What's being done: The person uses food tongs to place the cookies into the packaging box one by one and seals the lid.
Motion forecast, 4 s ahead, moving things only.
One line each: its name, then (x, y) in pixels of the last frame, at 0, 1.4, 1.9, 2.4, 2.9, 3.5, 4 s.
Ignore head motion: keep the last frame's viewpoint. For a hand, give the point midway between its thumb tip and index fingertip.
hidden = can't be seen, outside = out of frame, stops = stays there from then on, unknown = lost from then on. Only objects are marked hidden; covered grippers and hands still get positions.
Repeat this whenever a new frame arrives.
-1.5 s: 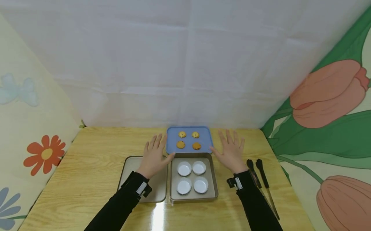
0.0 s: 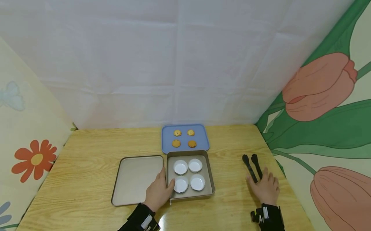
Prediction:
black-tipped food tongs: (257, 178) (258, 179) (249, 163) (216, 136) (202, 132) stops
right hand: (253, 173) (255, 179) (242, 159) (211, 135) (198, 133) (198, 135) (199, 139)

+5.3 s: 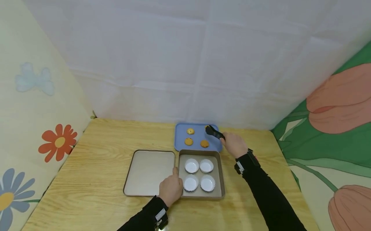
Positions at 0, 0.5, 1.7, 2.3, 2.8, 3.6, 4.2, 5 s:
black-tipped food tongs: (224, 138) (230, 156) (227, 170) (230, 152) (225, 143) (220, 146) stops
small pale yellow cookie: (208, 130) (211, 144) (207, 163) stops
right hand: (217, 140) (224, 158) (219, 170) (222, 150) (217, 140) (214, 147) stops

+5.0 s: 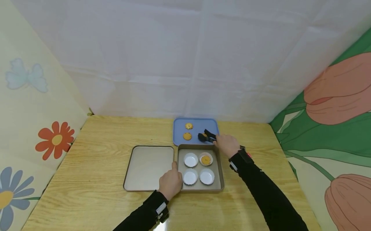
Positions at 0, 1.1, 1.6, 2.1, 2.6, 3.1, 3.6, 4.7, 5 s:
black-tipped food tongs: (218, 141) (233, 176) (230, 182) (229, 182) (229, 181) (226, 154) (214, 128) (200, 127) (201, 126)
round golden-brown cookie: (204, 136) (209, 165) (207, 175) (205, 176) stops
right hand: (213, 144) (224, 174) (221, 183) (220, 182) (220, 181) (216, 153) (204, 126) (196, 130) (195, 130)

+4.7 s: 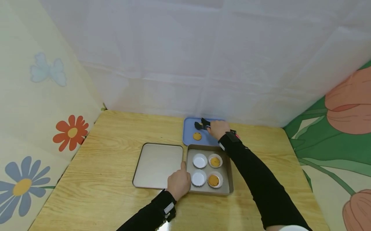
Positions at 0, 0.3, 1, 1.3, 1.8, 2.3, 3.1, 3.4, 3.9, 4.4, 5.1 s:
black-tipped food tongs: (211, 128) (211, 127) (213, 127) (218, 126) (227, 151) (222, 167) (220, 166) (221, 165) (221, 138) (212, 135) (211, 138)
small pale yellow cookie: (200, 124) (200, 124) (201, 121) (202, 117) (202, 139) (202, 158) (199, 160) stops
right hand: (206, 130) (205, 131) (207, 129) (211, 127) (218, 149) (214, 166) (211, 166) (212, 163) (212, 136) (207, 136) (205, 140)

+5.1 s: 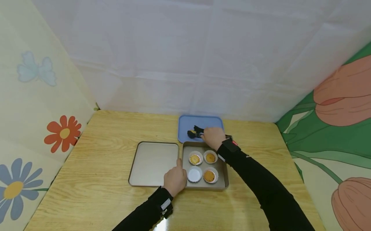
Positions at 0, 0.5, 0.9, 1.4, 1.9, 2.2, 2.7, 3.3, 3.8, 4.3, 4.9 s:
black-tipped food tongs: (206, 135) (206, 134) (207, 134) (212, 132) (222, 152) (221, 172) (220, 177) (220, 177) (230, 159) (264, 141) (272, 156)
round golden-brown cookie: (193, 133) (193, 132) (193, 131) (196, 126) (196, 145) (196, 164) (194, 171) stops
right hand: (200, 138) (200, 139) (201, 138) (207, 135) (214, 153) (213, 171) (210, 177) (210, 177) (222, 156) (258, 136) (267, 151)

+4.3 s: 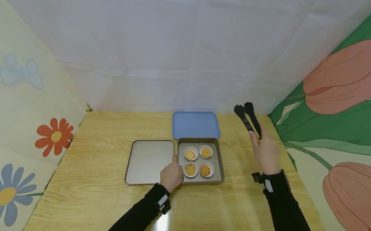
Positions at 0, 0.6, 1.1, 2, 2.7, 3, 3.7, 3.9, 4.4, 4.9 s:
black-tipped food tongs: (257, 133) (266, 147) (261, 154) (261, 159) (260, 161) stops
right hand: (251, 129) (261, 143) (257, 152) (257, 157) (256, 161) (256, 161) (256, 163) (257, 160) (237, 156) (227, 160)

